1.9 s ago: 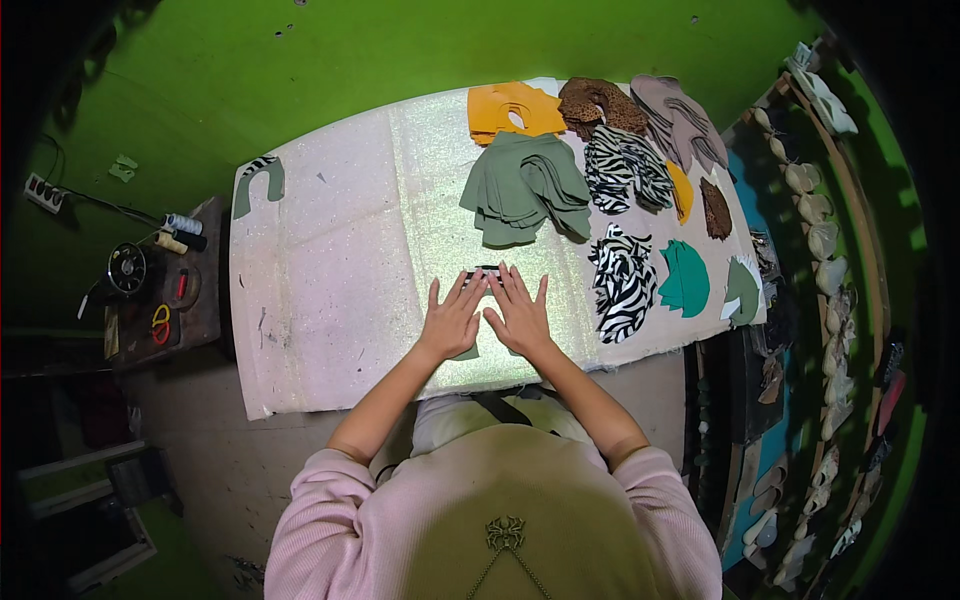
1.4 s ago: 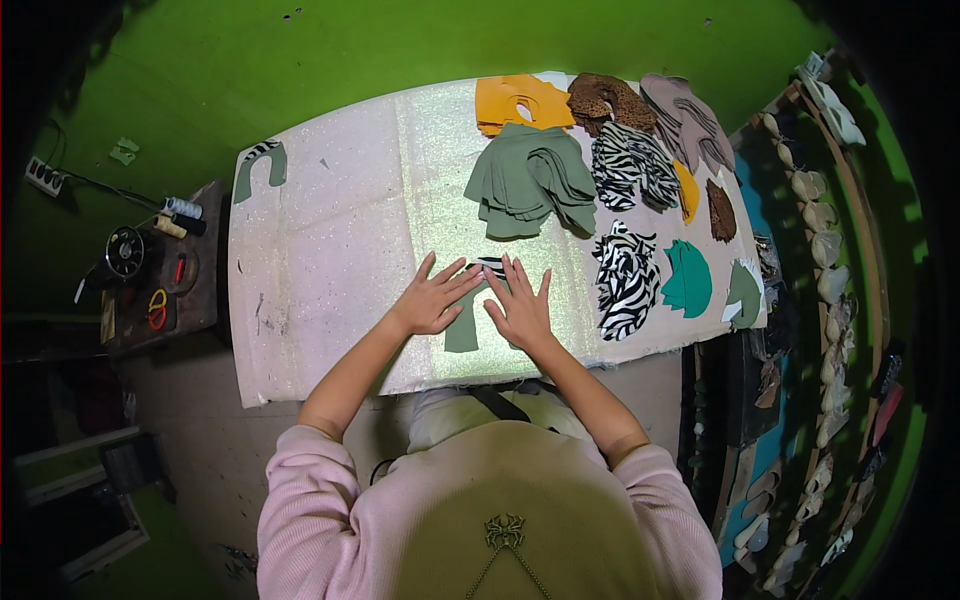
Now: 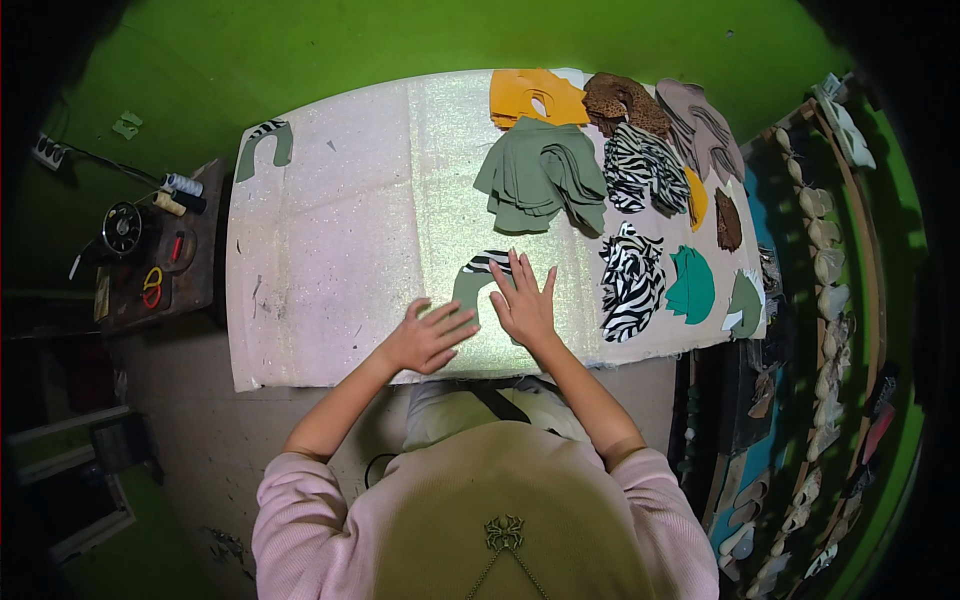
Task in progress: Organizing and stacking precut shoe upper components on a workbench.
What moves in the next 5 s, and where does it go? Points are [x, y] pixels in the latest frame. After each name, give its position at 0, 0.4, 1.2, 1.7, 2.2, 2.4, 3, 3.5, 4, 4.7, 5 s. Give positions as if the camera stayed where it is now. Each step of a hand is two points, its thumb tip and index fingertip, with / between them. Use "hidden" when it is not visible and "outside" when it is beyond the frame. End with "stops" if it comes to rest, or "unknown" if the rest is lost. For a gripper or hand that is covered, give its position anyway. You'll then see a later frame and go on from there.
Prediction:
green shoe upper with zebra toe cap: [490, 277] [490, 277] [490, 277] [490, 277] [486, 277] [487, 277] [496, 276] [490, 276] [416, 261] [281, 225] [273, 190]
left hand: [452, 355]/[477, 331] [459, 269]/[451, 260] [467, 276]/[452, 264] [470, 277]/[452, 264] [471, 268]/[458, 269] [471, 268]/[461, 270] [469, 268]/[461, 270] [464, 268]/[457, 270] [394, 259]/[391, 261] [277, 230]/[277, 232] [270, 194]/[271, 195]

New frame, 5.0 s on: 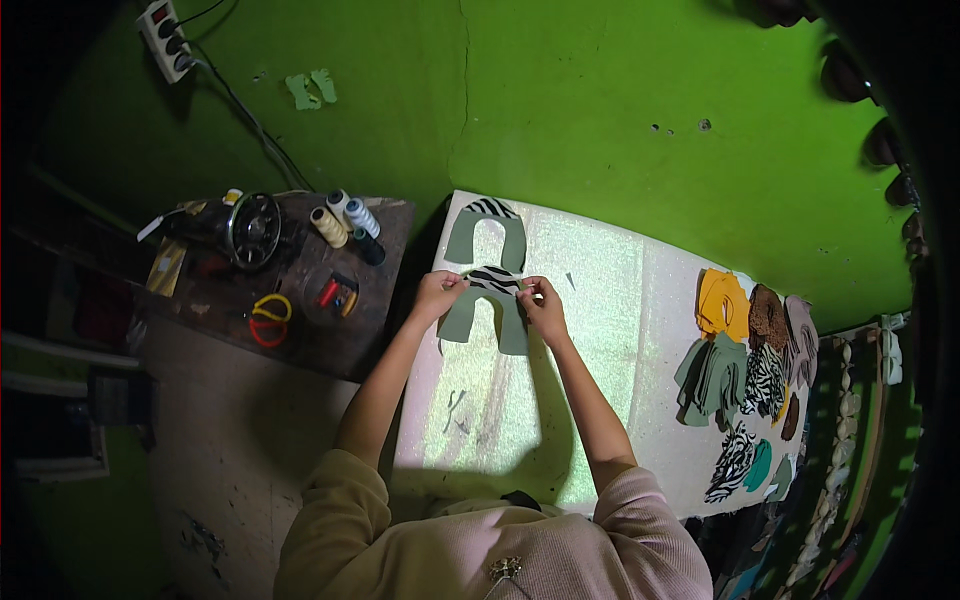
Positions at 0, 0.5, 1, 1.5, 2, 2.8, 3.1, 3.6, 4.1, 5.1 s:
green shoe upper with zebra toe cap: [489, 294] [488, 238] [489, 232] stops
left hand: [467, 284]/[462, 282] [469, 232]/[463, 232] [468, 229]/[462, 226] [468, 227]/[461, 223] [468, 228]/[459, 224] [459, 246]/[464, 227] [456, 259]/[461, 230] [503, 322]/[502, 295] [580, 396]/[586, 375] [696, 384]/[701, 362]
right hand: [517, 294]/[522, 282] [515, 239]/[522, 231] [513, 234]/[519, 230] [513, 235]/[517, 231] [509, 239]/[509, 231] [503, 267]/[507, 232] [509, 287]/[505, 235] [532, 319]/[536, 296] [612, 403]/[619, 389] [727, 397]/[731, 386]

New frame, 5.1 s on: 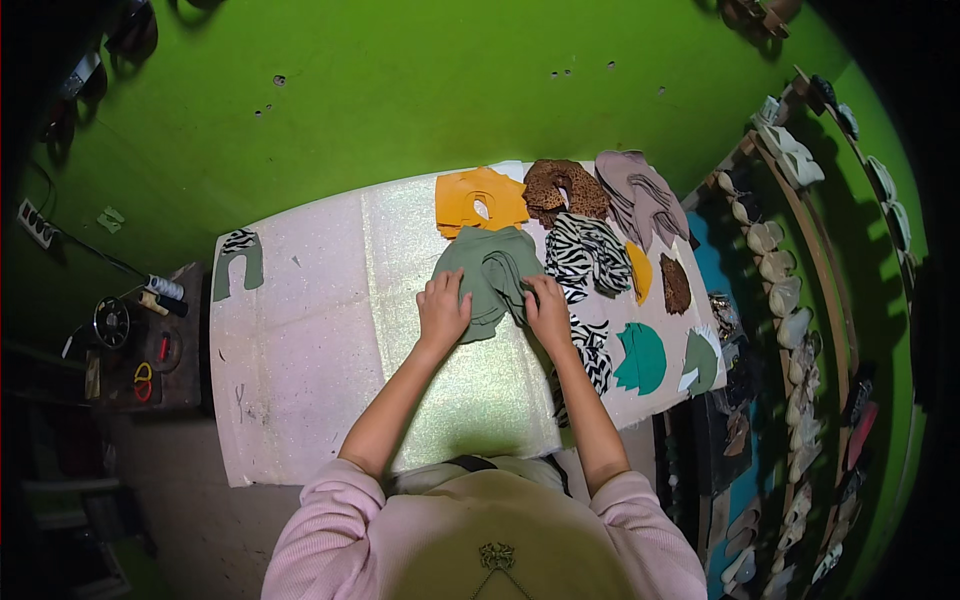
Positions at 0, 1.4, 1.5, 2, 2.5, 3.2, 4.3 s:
green U-shaped shoe upper piece: [492, 264] [490, 339] [484, 359] [460, 386] stops
left hand: [468, 297]/[461, 271] [458, 348]/[453, 340] [452, 364]/[443, 356] [438, 395]/[439, 377] [441, 409]/[439, 375] [467, 402]/[467, 378] [559, 398]/[591, 361]
right hand: [529, 295]/[528, 280] [529, 345]/[528, 330] [523, 361]/[526, 347] [487, 392]/[487, 379] [485, 400]/[482, 378] [509, 405]/[505, 386] [573, 414]/[590, 398]

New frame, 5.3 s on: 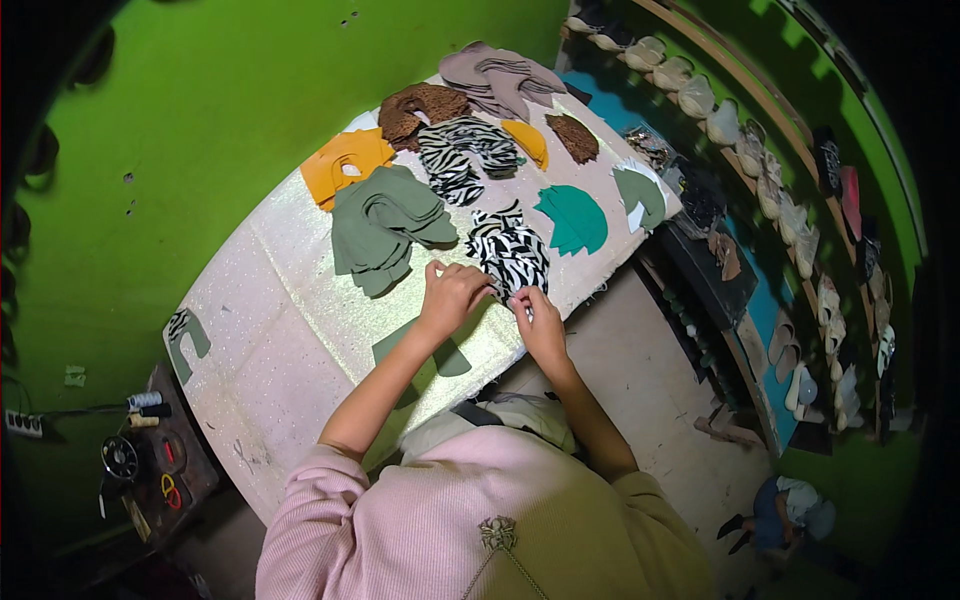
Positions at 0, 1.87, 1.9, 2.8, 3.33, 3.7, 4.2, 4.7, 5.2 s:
zebra-print toe cap piece: [510, 285] [400, 323] [399, 322] [396, 322] stops
left hand: [490, 291]/[488, 284] [388, 338]/[384, 330] [388, 338]/[384, 329] [387, 339]/[382, 331] [385, 339]/[378, 328] [387, 341]/[376, 326] [391, 345]/[401, 329] stops
right hand: [513, 303]/[519, 299] [423, 307]/[421, 301] [423, 306]/[420, 301] [422, 307]/[419, 302] [422, 307]/[417, 301] [423, 308]/[418, 302] [424, 311]/[417, 305] [416, 314]/[406, 303] [426, 314]/[416, 301]

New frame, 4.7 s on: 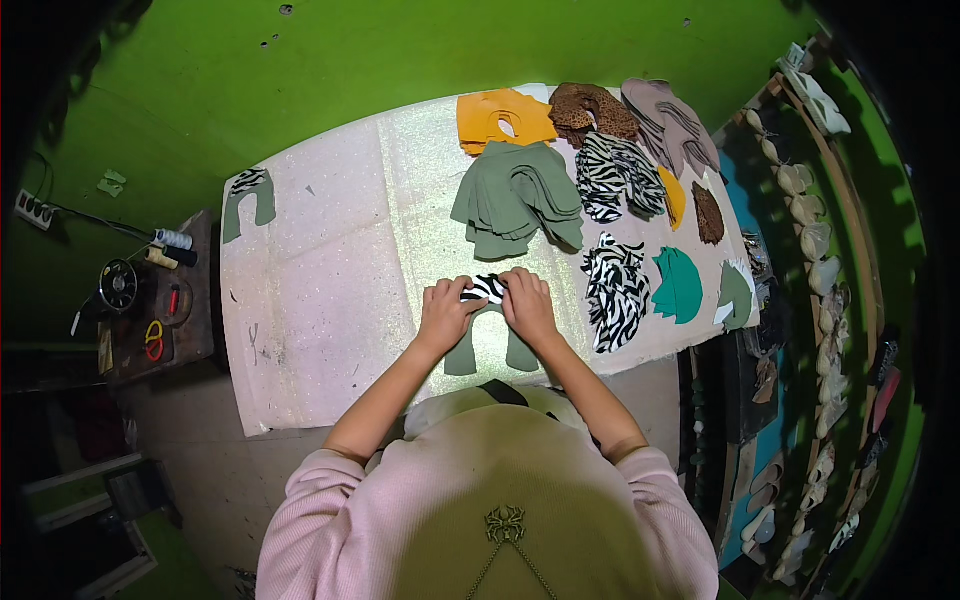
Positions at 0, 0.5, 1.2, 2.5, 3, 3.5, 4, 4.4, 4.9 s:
left hand: [473, 311]/[485, 302] [471, 312]/[484, 303] [496, 324]/[489, 284] [472, 321]/[485, 290] [474, 320]/[486, 287] [460, 334]/[477, 301] [449, 386]/[472, 358] [448, 359]/[467, 336] [462, 303]/[448, 299]
right hand: [505, 293]/[502, 278] [512, 298]/[511, 281] [496, 319]/[494, 286] [518, 382]/[508, 349] [492, 321]/[494, 283] [492, 320]/[492, 286] unknown

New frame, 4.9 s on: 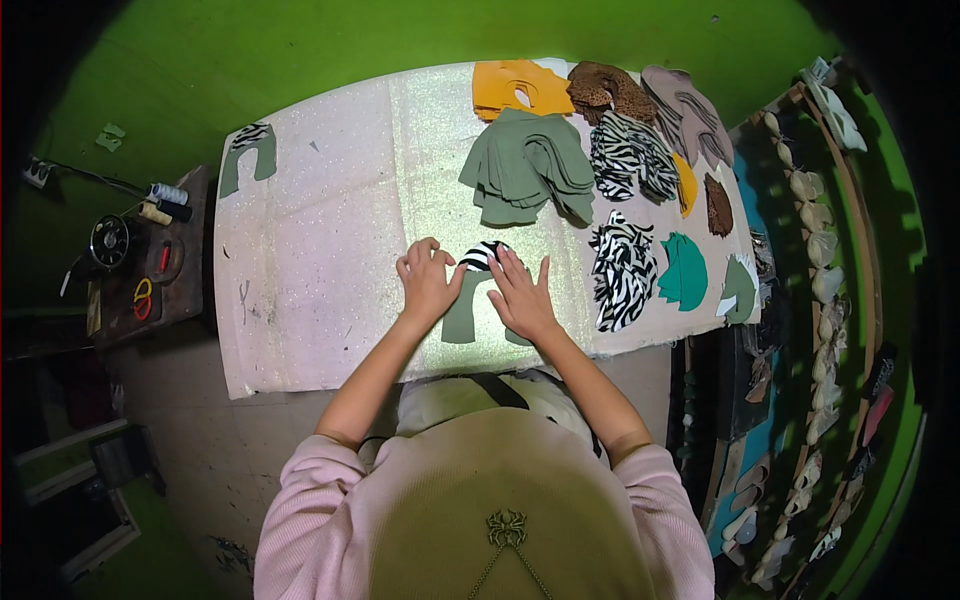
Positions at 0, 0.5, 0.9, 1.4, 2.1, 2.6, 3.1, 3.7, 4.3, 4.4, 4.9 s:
green U-shaped shoe upper piece: [480, 280] [480, 280] [488, 280] [428, 271] [274, 259] [259, 195] [269, 165] [266, 167] [260, 164] [259, 165] [249, 160]
zebra-print toe cap piece: [483, 256] [484, 255] [493, 256] [420, 245] [253, 239] [245, 175] [256, 147] [257, 149] [252, 147] stops
left hand: [463, 269]/[448, 265] [467, 266]/[454, 266] [465, 265]/[455, 268] [406, 260]/[400, 262] [265, 256]/[263, 258] [250, 191]/[248, 195] [257, 162]/[254, 167] [256, 167]/[250, 170] [253, 187]/[248, 168] [252, 195]/[247, 170] [252, 209]/[242, 190]
right hand: [490, 292]/[492, 257] [490, 293]/[491, 258] [515, 274]/[526, 255] [462, 257]/[467, 241] [300, 234]/[303, 220] [283, 174]/[287, 164] [289, 148]/[287, 147] [291, 164]/[285, 151] [293, 186]/[283, 153] [292, 186]/[283, 153] [289, 190]/[281, 167]

